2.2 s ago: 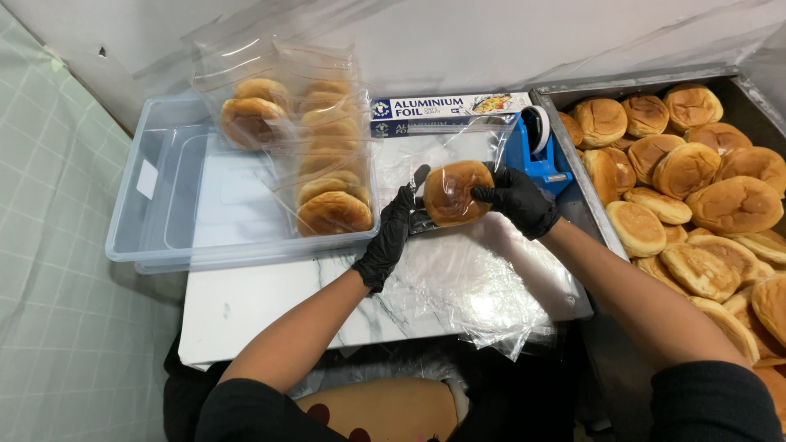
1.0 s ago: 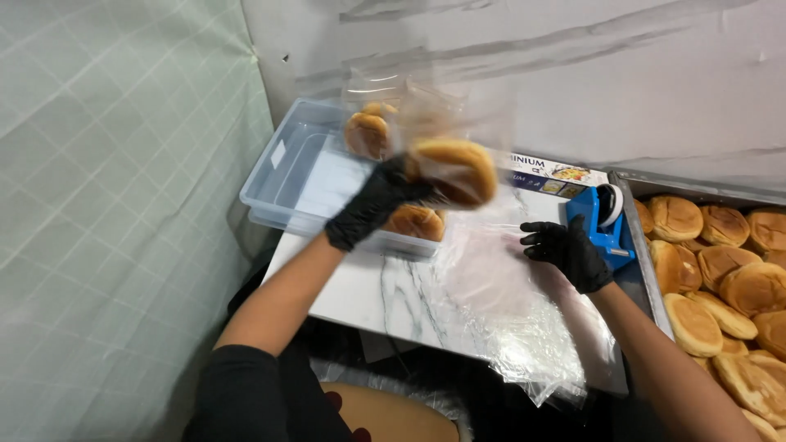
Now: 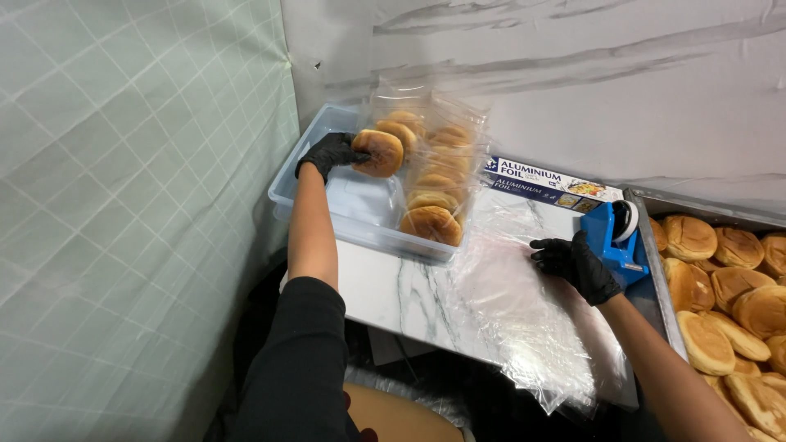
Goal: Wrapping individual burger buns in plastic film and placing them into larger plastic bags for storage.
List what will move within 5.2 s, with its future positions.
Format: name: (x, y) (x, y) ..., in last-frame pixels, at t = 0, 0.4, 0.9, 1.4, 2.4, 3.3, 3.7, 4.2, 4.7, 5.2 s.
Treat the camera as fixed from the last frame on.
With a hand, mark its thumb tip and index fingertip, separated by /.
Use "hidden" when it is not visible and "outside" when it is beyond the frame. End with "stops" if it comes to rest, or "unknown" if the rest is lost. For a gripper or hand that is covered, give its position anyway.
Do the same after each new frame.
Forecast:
burger bun in clear bag: (377, 152) (381, 154) (381, 155) (386, 153) (393, 152) stops
clear plastic bag: hidden hidden hidden hidden (534, 304) (545, 285) (548, 283) (546, 266) (538, 274) (542, 271)
left hand: (374, 162)/(364, 149) (367, 145)/(357, 133) (381, 178)/(365, 177) (392, 178)/(385, 172) (519, 295)/(528, 259) (516, 252)/(526, 220) (525, 264)/(539, 230) (524, 242)/(507, 195) (523, 249)/(514, 221) (520, 245)/(515, 242)
right hand: (584, 223)/(532, 241) (577, 225)/(532, 242) (572, 225)/(528, 243) (568, 225)/(526, 243) (566, 229)/(525, 244) (595, 228)/(558, 231) (554, 243)/(566, 212) (567, 243)/(567, 234) (563, 241)/(564, 234) (590, 226)/(579, 226)

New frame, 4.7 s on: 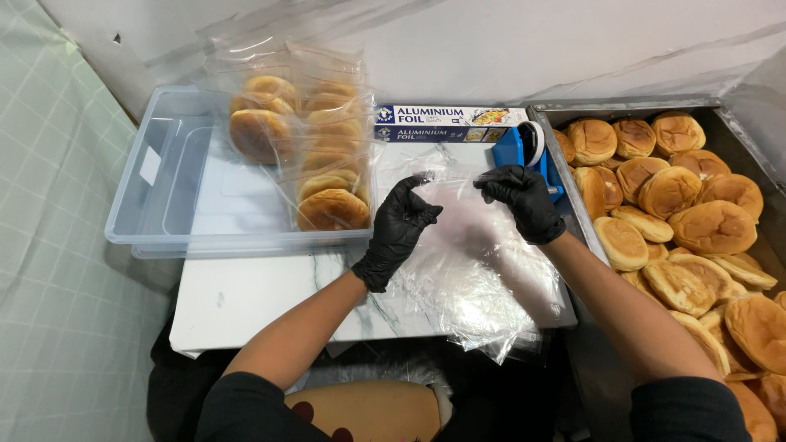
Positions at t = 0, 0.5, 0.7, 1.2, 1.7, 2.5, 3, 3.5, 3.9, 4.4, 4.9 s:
clear plastic bag: (462, 233) (465, 228) (466, 216) (469, 198) (453, 188) (454, 241) (452, 244) (451, 241) (453, 240) (460, 230) (468, 195)
left hand: (441, 207)/(425, 178) (438, 204)/(432, 202) (428, 198)/(422, 201) (463, 238)/(456, 199) (423, 195)/(387, 148) (431, 195)/(433, 192) (428, 194)/(424, 203) (427, 195)/(415, 209) (421, 188)/(413, 201) (437, 202)/(417, 170) (413, 183)/(440, 184)
right hand: (479, 186)/(479, 178) (502, 162)/(492, 165) (513, 157)/(508, 155) (455, 240)/(446, 172) (486, 188)/(470, 184) (475, 193)/(482, 184) (483, 189)/(492, 184) (490, 184)/(491, 179) (486, 208)/(477, 192) (494, 175)/(491, 174) (512, 161)/(508, 159)

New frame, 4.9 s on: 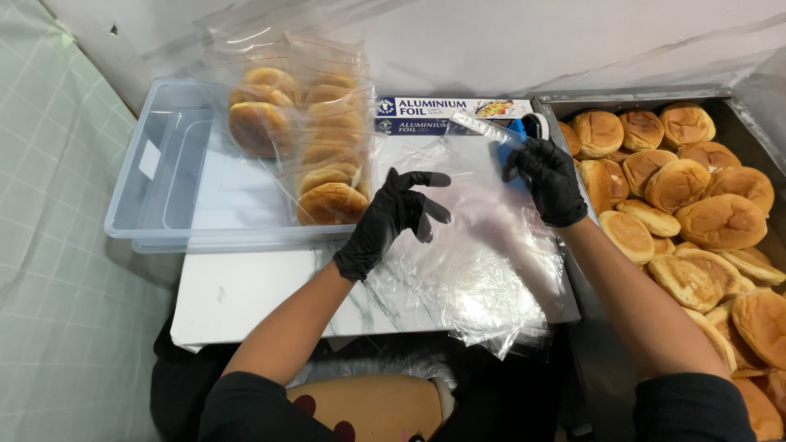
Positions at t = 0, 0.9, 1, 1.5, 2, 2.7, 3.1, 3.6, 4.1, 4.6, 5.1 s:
clear plastic bag: (469, 188) (453, 243) (455, 244) (459, 248) (458, 249) (467, 257) (465, 259) (464, 256) (470, 255) (468, 260) (466, 267)
burger bun: (721, 221) (721, 221) (721, 221) (721, 221) (721, 221) (721, 221) (721, 221) (718, 217) (716, 207) (688, 124) (478, 184)
left hand: (413, 175)/(441, 176) (429, 194)/(425, 198) (429, 193)/(426, 197) (434, 191)/(435, 204) (426, 187)/(436, 206) (433, 205)/(431, 200) (436, 204)/(436, 215) (434, 199)/(434, 212) (434, 198)/(437, 209) (442, 208)/(442, 216) (444, 215)/(445, 217)
right hand: (514, 153)/(511, 150) (481, 191)/(475, 201) (482, 191)/(476, 201) (494, 183)/(487, 192) (496, 179)/(484, 195) (522, 155)/(513, 146) (741, 183)/(763, 176) (699, 220)/(771, 209) (695, 208)/(733, 209) (679, 135)/(706, 118) (484, 188)/(502, 143)

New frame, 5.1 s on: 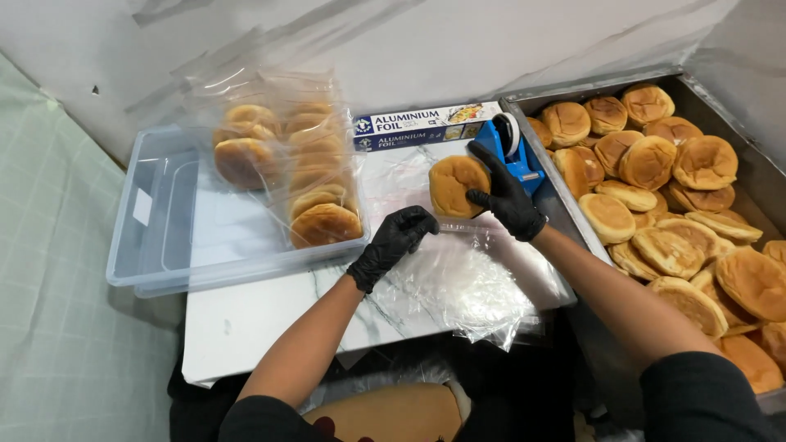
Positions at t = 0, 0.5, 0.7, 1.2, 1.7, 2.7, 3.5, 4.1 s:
clear plastic bag: (461, 266) (455, 266) (455, 265) (452, 259) (452, 259) (447, 260) (443, 260) (460, 216)
burger bun: (459, 187) (455, 191) (460, 189) (458, 209) (457, 227) (450, 243) (442, 262) (466, 191)
left hand: (432, 220)/(433, 222) (432, 218)/(433, 223) (431, 218)/(432, 222) (426, 211)/(424, 212) (425, 212)/(420, 216) (423, 209)/(419, 213) (423, 211)/(420, 212) (418, 202)/(432, 191)
right hand: (466, 190)/(476, 145) (459, 222)/(457, 165) (459, 223)/(462, 161) (466, 206)/(453, 183) (473, 210)/(443, 192) (445, 232)/(431, 200) (442, 244)/(428, 224) (489, 178)/(490, 161)

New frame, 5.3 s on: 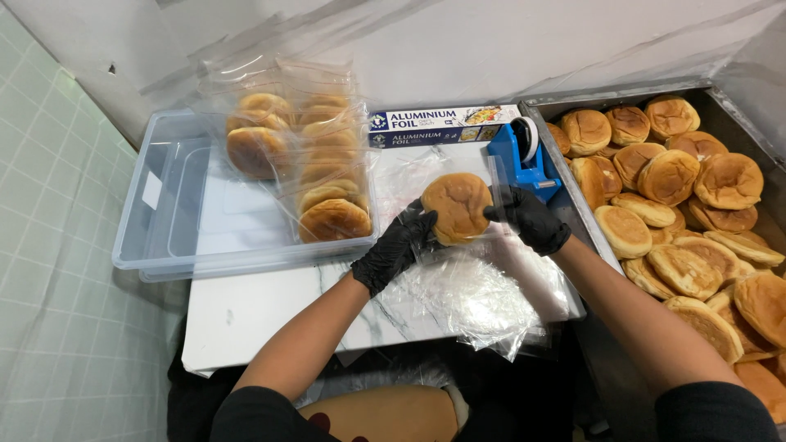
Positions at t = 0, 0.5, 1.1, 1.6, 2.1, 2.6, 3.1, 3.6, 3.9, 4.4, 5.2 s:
clear plastic bag: (461, 214) (462, 204) (463, 197) (462, 193) (460, 192) (456, 197) (486, 195) (465, 208) (456, 207) (450, 206) (447, 212)
burger bun: (457, 207) (458, 197) (459, 191) (458, 191) (458, 192) (449, 198) (479, 189) (456, 210) (443, 205) (437, 203) (429, 211)
left hand: (448, 207)/(442, 190) (437, 204)/(435, 183) (435, 200)/(431, 180) (445, 206)/(434, 180) (456, 222)/(443, 194) (462, 244)/(449, 214) (424, 198)/(435, 187) (446, 205)/(442, 189) (434, 196)/(431, 185) (430, 190)/(425, 180) (425, 195)/(426, 188)
right hand: (461, 209)/(473, 215) (467, 206)/(473, 205) (467, 203)/(470, 186) (460, 210)/(462, 193) (456, 211)/(456, 194) (455, 219)/(452, 203) (484, 202)/(477, 188) (491, 192)/(484, 187) (500, 192)/(484, 173) (465, 208)/(469, 188) (466, 206)/(462, 201)

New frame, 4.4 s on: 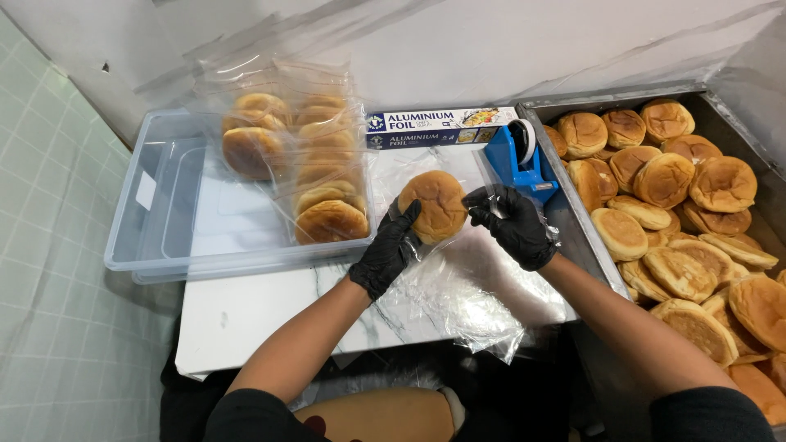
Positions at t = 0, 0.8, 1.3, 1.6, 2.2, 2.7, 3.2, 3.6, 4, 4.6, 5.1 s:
clear plastic bag: (447, 209) (443, 215) (446, 207) (448, 202) (453, 204) (454, 189) (460, 194) (462, 195) (471, 195) stops
burger bun: (434, 206) (426, 214) (430, 211) (431, 209) (436, 213) (439, 203) (446, 205) (447, 208) (459, 212) stops
left hand: (426, 192)/(422, 183) (422, 198)/(423, 191) (427, 199)/(426, 192) (424, 199)/(424, 193) (427, 201)/(426, 193) (433, 204)/(426, 189) (437, 212)/(430, 190) (441, 215)/(436, 190) (439, 214)/(438, 189) (424, 202)/(434, 187) (418, 200)/(432, 187)
right hand: (462, 211)/(465, 191) (462, 210)/(459, 204) (488, 195)/(487, 183) (493, 193)/(493, 173) (510, 193)/(508, 175) (498, 200)/(492, 199) (485, 211)/(473, 215) (479, 194)/(463, 214) (490, 198)/(484, 195) (506, 190)/(494, 198) (504, 189)/(494, 195)

